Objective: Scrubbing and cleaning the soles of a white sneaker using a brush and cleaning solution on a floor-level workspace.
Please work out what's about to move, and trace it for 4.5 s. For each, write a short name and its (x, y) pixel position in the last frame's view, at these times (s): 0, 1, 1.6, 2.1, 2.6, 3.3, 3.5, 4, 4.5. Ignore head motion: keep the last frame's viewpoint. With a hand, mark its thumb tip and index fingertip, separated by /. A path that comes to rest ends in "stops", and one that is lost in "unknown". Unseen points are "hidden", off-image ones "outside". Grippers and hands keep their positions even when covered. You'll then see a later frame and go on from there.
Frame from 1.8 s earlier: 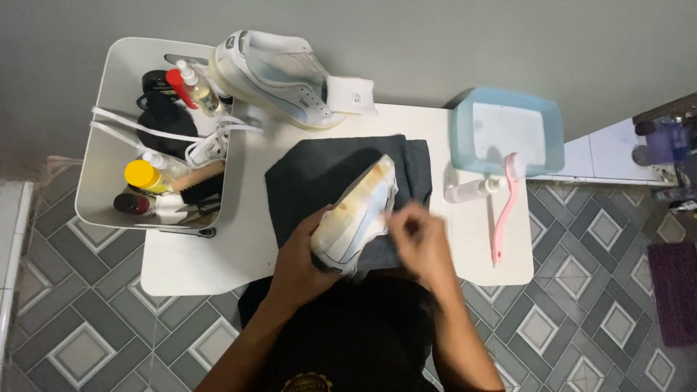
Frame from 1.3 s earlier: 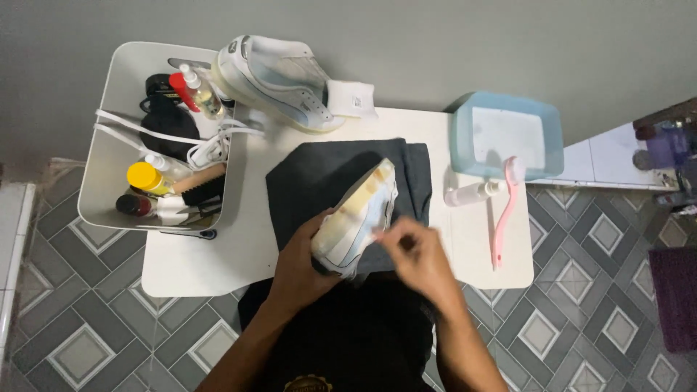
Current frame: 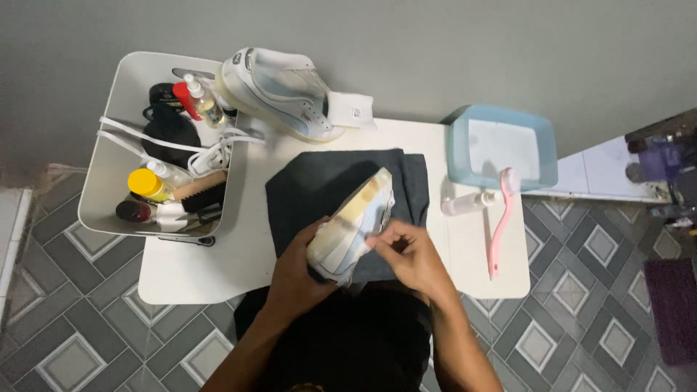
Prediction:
small toothbrush: (360, 232) (391, 195) (380, 203) (379, 212) (365, 233) (355, 252) (358, 247) (382, 208) (396, 191)
right hand: (369, 243)/(379, 250) (395, 202)/(402, 213) (385, 209)/(390, 222) (387, 219)/(391, 234) (374, 242)/(377, 258) (363, 258)/(366, 269) (361, 255)/(364, 266) (389, 213)/(391, 227) (403, 201)/(406, 213)

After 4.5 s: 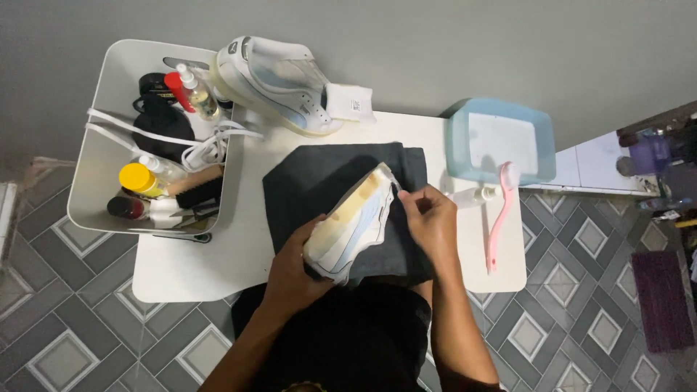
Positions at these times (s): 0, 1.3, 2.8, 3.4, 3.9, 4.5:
small toothbrush: (396, 186) (383, 194) (380, 206) (370, 211) (392, 193) (378, 200)
left hand: (344, 272)/(318, 224) (341, 271)/(314, 221) (350, 271)/(323, 220) (343, 273)/(316, 227) (331, 272)/(306, 232) (333, 272)/(307, 227)
right hand: (404, 197)/(406, 209) (389, 201)/(393, 210) (388, 214)/(388, 227) (376, 219)/(378, 234) (393, 199)/(398, 211) (380, 201)/(384, 212)

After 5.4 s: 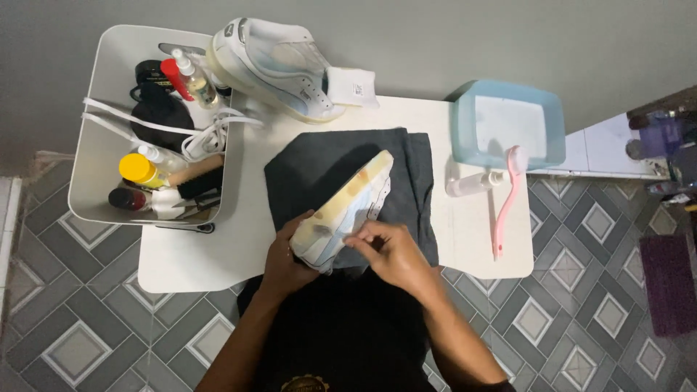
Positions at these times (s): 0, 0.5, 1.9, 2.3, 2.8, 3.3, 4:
small toothbrush: (340, 236) (356, 222) (321, 252) (366, 211) (340, 230) (331, 252) (393, 185)
left hand: (334, 260)/(304, 221) (333, 260)/(305, 219) (332, 262)/(298, 218) (335, 260)/(302, 215) (331, 256)/(306, 211) (337, 260)/(308, 218) (334, 262)/(321, 214)
right hand: (347, 243)/(356, 247) (360, 227)/(365, 241) (329, 251)/(329, 263) (373, 218)/(377, 225) (349, 234)/(355, 246) (341, 258)/(349, 264) (399, 194)/(404, 205)

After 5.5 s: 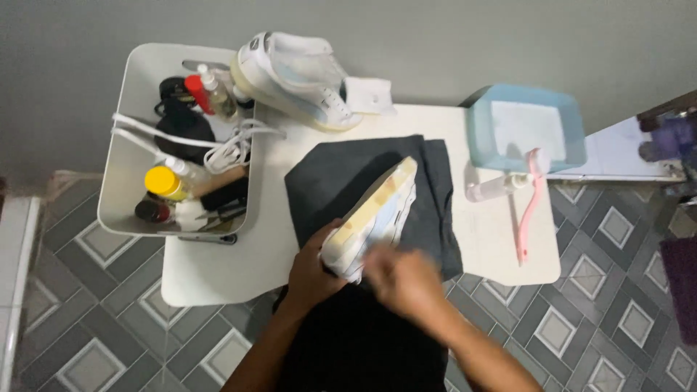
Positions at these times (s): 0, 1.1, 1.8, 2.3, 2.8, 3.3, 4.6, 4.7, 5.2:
small toothbrush: (366, 255) (393, 218) (365, 231) (357, 251) (373, 237) (362, 240) (420, 190) (365, 253) (364, 254)
left hand: (354, 274)/(339, 226) (355, 273)/(333, 234) (350, 273)/(328, 229) (350, 276)/(326, 234) (351, 272)/(322, 229) (351, 268)/(325, 225) (352, 274)/(327, 228) (349, 267)/(327, 221) (355, 266)/(331, 218)
right hand: (360, 266)/(377, 276) (397, 232)/(400, 237) (381, 252)/(379, 236) (360, 269)/(375, 273) (372, 251)/(381, 256) (376, 272)/(368, 238) (431, 216)/(428, 183) (376, 278)/(366, 260) (375, 274)/(366, 266)

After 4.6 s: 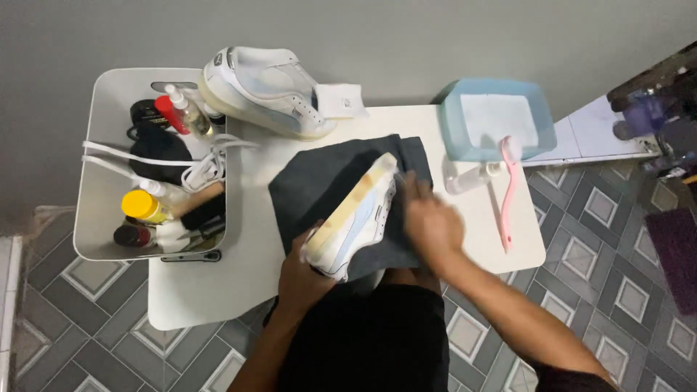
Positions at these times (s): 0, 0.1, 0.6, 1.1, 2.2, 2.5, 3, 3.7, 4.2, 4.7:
small toothbrush: (403, 182) (354, 249) (353, 249) (391, 210) (402, 189) (393, 207) (351, 258) (381, 223) (408, 177) (479, 107)
right hand: (416, 206)/(410, 175) (367, 272)/(357, 255) (366, 268)/(356, 261) (392, 231)/(390, 221) (407, 204)/(411, 181) (404, 235)/(404, 230) (361, 277)/(356, 269) (389, 242)/(388, 228) (421, 199)/(416, 164) (478, 124)/(484, 99)

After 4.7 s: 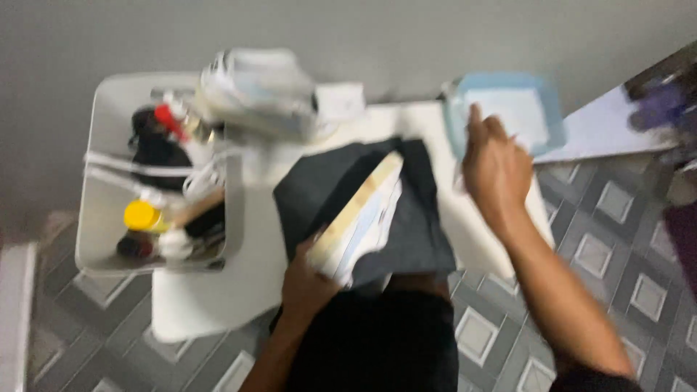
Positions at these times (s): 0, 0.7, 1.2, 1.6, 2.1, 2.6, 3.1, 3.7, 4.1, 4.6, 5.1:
white sneaker with blue stripe and yellowed sole: (357, 220) (383, 196) (383, 195) (383, 188) (389, 189) (366, 231) (396, 208) (398, 218) (401, 219) (399, 210) (398, 206)
small toothbrush: (474, 115) (455, 201) (409, 216) (394, 229) (397, 212) (408, 257) (420, 228) (408, 239) (411, 233) (418, 233) (412, 221)
dark gray cloth: (364, 210) (364, 210) (364, 210) (364, 210) (364, 210) (364, 210) (360, 214) (377, 222) (391, 220) stops
left hand: (346, 273)/(319, 234) (379, 238)/(349, 214) (386, 252)/(358, 208) (388, 253)/(356, 206) (393, 260)/(365, 210) (328, 229)/(350, 211) (304, 195)/(280, 169) (399, 167)/(385, 139) (396, 197)/(397, 170) (356, 244)/(363, 224) (398, 204)/(402, 193)
right hand: (474, 132)/(478, 107) (457, 222)/(458, 204) (410, 220)/(412, 233) (404, 236)/(400, 240) (391, 243)/(398, 225) (410, 290)/(403, 272) (410, 260)/(411, 251) (404, 258)/(412, 265) (401, 243)/(406, 265) (407, 239)/(410, 264) (404, 230)/(406, 258)

